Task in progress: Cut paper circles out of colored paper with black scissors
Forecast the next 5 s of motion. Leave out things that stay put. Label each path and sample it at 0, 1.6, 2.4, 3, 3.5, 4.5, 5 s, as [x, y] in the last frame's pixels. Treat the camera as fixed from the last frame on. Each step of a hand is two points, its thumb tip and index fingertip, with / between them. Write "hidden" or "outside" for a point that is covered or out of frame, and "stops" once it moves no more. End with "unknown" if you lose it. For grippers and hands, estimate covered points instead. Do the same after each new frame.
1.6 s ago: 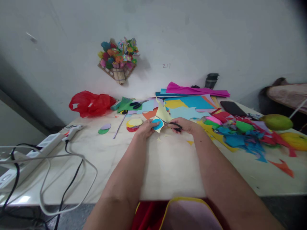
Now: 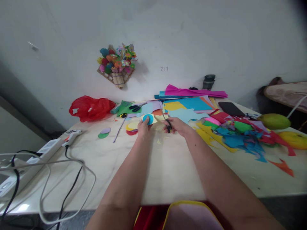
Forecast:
black scissors: [167, 123] [160, 126] [166, 119] [166, 117] [167, 117] [166, 125] [166, 125]
blue paper circle with pale yellow paper backing: [148, 119] [147, 119] [157, 123] [157, 121] [157, 121] [151, 120] [152, 120]
left hand: [149, 115]/[148, 117] [147, 115]/[148, 117] [161, 120]/[159, 120] [161, 119]/[158, 119] [162, 118]/[159, 119] [153, 116]/[151, 118] [153, 117]/[151, 118]
right hand: [160, 121]/[164, 124] [151, 122]/[156, 125] [160, 123]/[164, 117] [160, 119]/[164, 116] [161, 119]/[165, 115] [160, 125]/[163, 129] [158, 126]/[164, 129]

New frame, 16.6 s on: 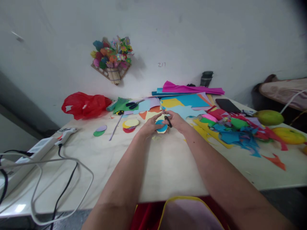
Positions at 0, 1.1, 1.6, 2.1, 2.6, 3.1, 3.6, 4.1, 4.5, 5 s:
blue paper circle with pale yellow paper backing: [162, 126] [158, 119] [151, 116] stops
left hand: [165, 125]/[162, 114] [161, 117]/[160, 118] [154, 113]/[152, 115] stops
right hand: [162, 122]/[161, 113] [161, 114]/[165, 110] [157, 119]/[163, 122] [156, 119]/[160, 123] [157, 119]/[160, 123] stops

